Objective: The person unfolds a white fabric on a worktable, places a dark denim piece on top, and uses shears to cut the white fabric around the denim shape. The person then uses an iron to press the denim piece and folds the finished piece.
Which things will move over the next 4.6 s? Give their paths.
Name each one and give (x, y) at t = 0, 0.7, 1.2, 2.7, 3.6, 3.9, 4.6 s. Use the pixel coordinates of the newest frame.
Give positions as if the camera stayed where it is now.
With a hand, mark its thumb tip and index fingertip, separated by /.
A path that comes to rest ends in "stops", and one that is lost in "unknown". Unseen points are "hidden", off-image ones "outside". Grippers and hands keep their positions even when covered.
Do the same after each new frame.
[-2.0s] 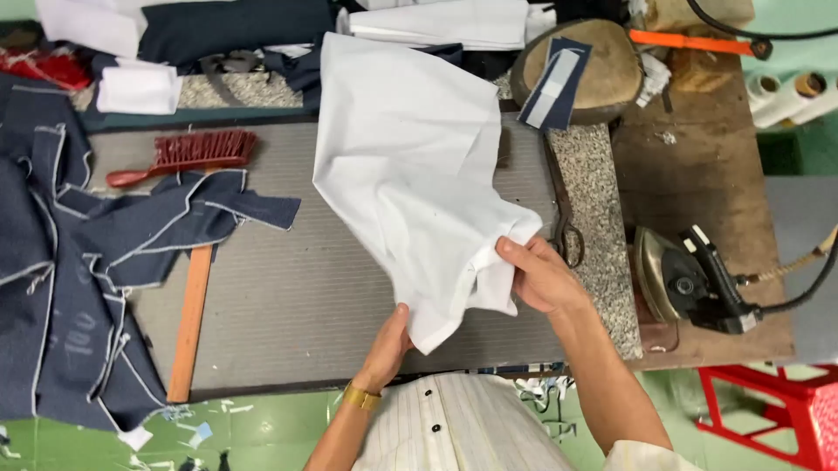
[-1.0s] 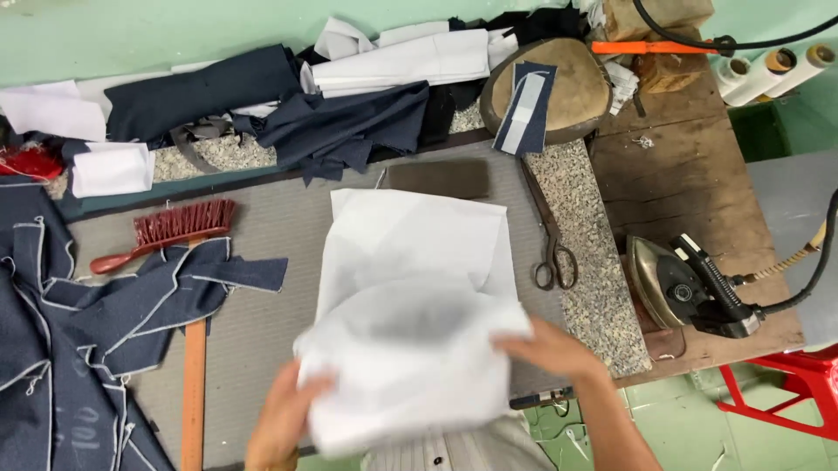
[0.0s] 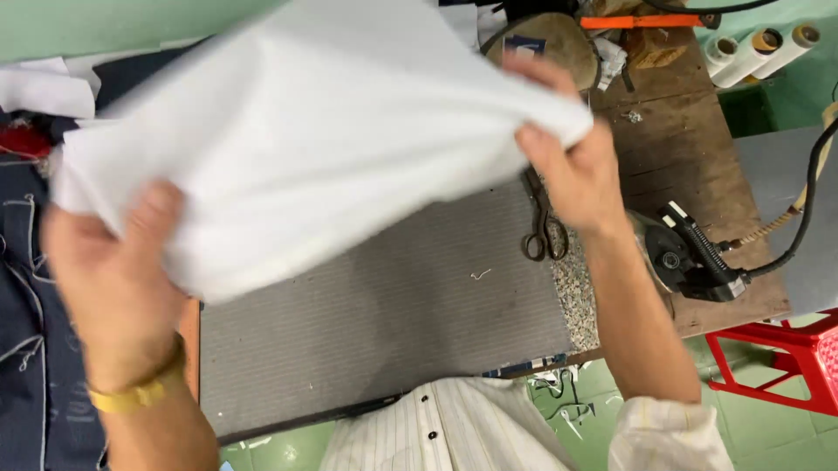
large white fabric: (314, 137) (372, 181) (366, 198) (379, 212) (370, 213) (359, 177) (356, 200)
left hand: (167, 183)/(139, 144) (334, 275)/(330, 285) (314, 318)/(315, 344) (300, 273)/(307, 274) (309, 319)/(311, 318) (261, 226)/(266, 244) (298, 276)/(291, 279)
right hand: (521, 131)/(509, 66) (500, 244)/(505, 243) (473, 284)/(474, 280) (507, 241)/(507, 231) (479, 324)/(482, 329) (483, 202)/(482, 198) (463, 265)/(466, 259)

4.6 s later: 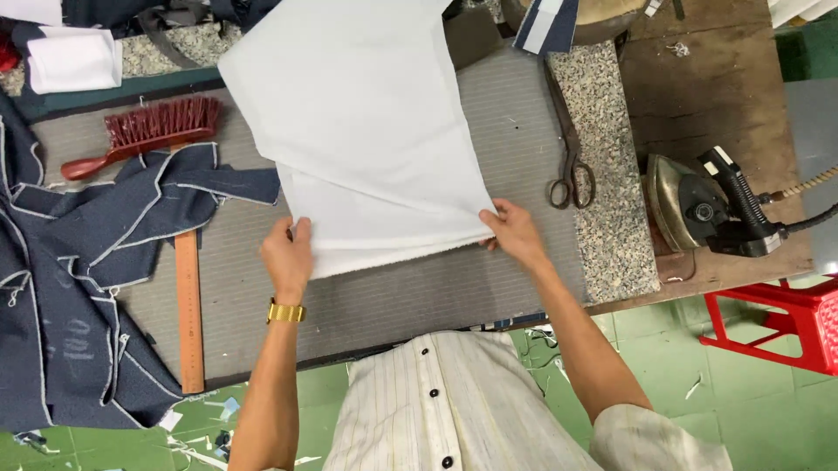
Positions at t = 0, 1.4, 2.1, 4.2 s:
large white fabric: (367, 137) (366, 171) (366, 180) outside
left hand: (304, 220)/(296, 222) (318, 243)/(308, 245) (319, 284)/(305, 289) outside
right hand: (482, 214)/(485, 208) (439, 151)/(444, 148) (453, 200)/(472, 187) outside

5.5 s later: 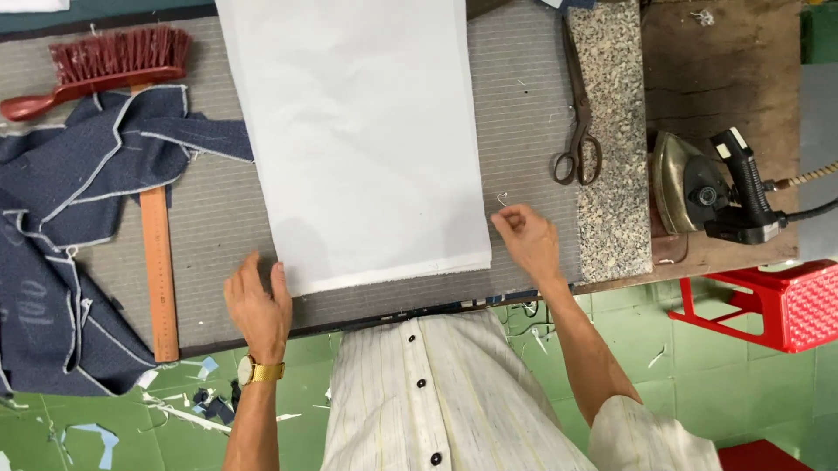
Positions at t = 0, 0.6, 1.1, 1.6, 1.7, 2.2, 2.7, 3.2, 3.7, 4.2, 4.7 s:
large white fabric: (360, 131) (355, 88) (358, 108) (360, 130) (362, 132) (364, 138) (367, 141) (352, 89) stops
left hand: (278, 261)/(261, 253) (373, 228)/(343, 194) (375, 229)/(343, 193) (376, 231)/(345, 192) (376, 231)/(346, 192) (374, 240)/(348, 201) (374, 246)/(350, 205) (398, 238)/(383, 201) (317, 232)/(287, 202) (264, 210)/(231, 192) (127, 173)/(125, 173)
right hand: (492, 218)/(498, 216) (468, 131)/(473, 132) (463, 134)/(470, 137) (468, 145)/(475, 149) (469, 145)/(476, 150) (480, 227)/(489, 235) (482, 261)/(488, 267) (434, 219)/(445, 188) (420, 209)/(433, 167) stops

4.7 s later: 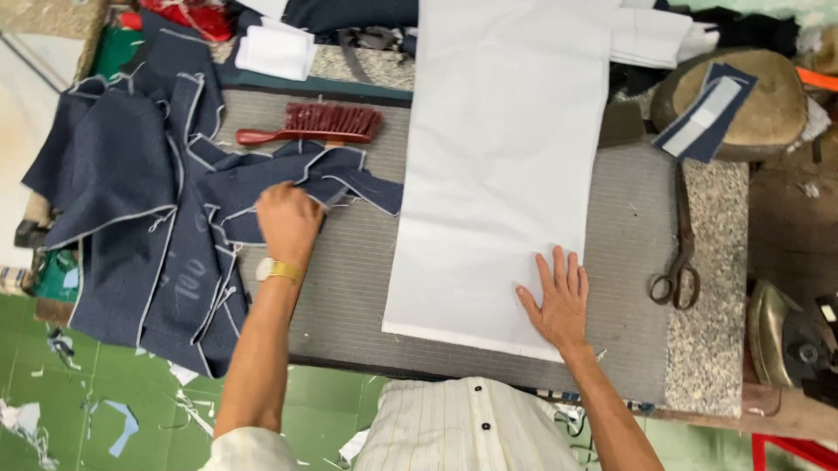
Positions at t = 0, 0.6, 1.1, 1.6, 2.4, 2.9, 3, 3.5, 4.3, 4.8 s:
dark denim pocket piece: (281, 186) (355, 223) (481, 271) (484, 267) (478, 287) (479, 290) (477, 290) (478, 291) (488, 287) (488, 287)
metal tailor's shears: (683, 238) (683, 238) (683, 238) (683, 238) (683, 238) (683, 238) (683, 238) (683, 238) (685, 236) (697, 284)
left hand: (301, 197)/(299, 197) (353, 212)/(350, 237) (433, 294)/(442, 303) (422, 264)/(420, 265) (412, 295)/(405, 293) (415, 301)/(405, 301) (415, 302)/(404, 301) (416, 303)/(406, 303) (427, 302)/(417, 281) (461, 307)/(458, 272)
right hand: (519, 290)/(539, 257) (521, 286)/(499, 278) (564, 286)/(550, 286) (561, 277)/(564, 273) (554, 323)/(558, 318) (555, 324)/(560, 326) (557, 325)/(560, 328) (557, 326)/(560, 332) (669, 287)/(674, 279) (673, 331)/(697, 312)

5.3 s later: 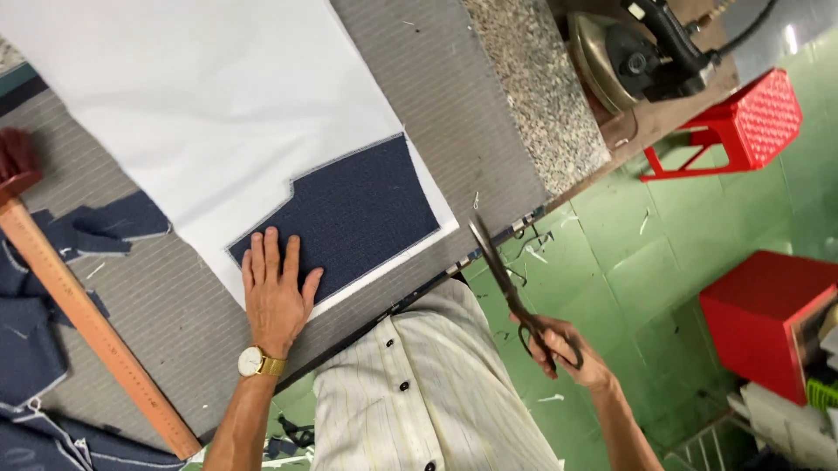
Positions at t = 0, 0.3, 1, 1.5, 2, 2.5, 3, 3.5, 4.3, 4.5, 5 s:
metal tailor's shears: (512, 296) (493, 308) (467, 279) (461, 279) (452, 257) (438, 233) (424, 213) (487, 217) (605, 163) (586, 149) (506, 121)
small white offcut strip: hidden hidden hidden hidden hidden hidden hidden (441, 195) (571, 235) hidden hidden
left hand: (322, 269)/(295, 237) (321, 269)/(296, 237) (322, 269)/(297, 238) (321, 270)/(297, 238) (321, 269)/(297, 238) (320, 269)/(297, 237) (320, 269)/(297, 239) (324, 270)/(299, 239) (569, 240)/(573, 239) (461, 224)/(456, 217) (409, 264)/(388, 254)
right hand: (546, 333)/(512, 319) (515, 350)/(497, 334) (481, 324)/(484, 304) (473, 325)/(475, 308) (455, 301)/(457, 290) (439, 272)/(440, 270) (420, 245)/(424, 258) (477, 248)/(467, 250) (595, 211)/(582, 196) (595, 196)/(583, 172) (545, 120)/(542, 128)

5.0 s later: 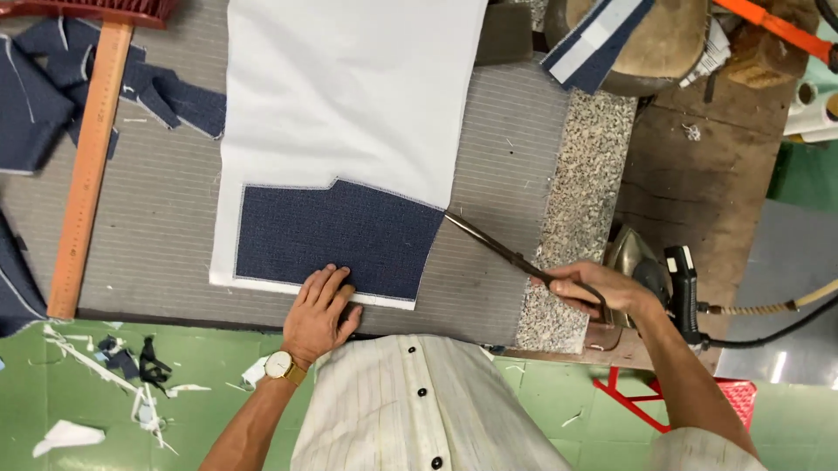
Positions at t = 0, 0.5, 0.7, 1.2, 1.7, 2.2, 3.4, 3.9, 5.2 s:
metal tailor's shears: (519, 262) (505, 231) (501, 227) (501, 227) (479, 217) (460, 211) (428, 198) (428, 190) (396, 121)
right hand: (546, 286)/(540, 288) (531, 263)/(530, 244) (525, 263)/(523, 240) (525, 257)/(525, 243) (500, 250)/(505, 232) (483, 242)/(492, 224) (449, 227)/(458, 214) (459, 212)/(464, 202) (446, 127)/(439, 98)

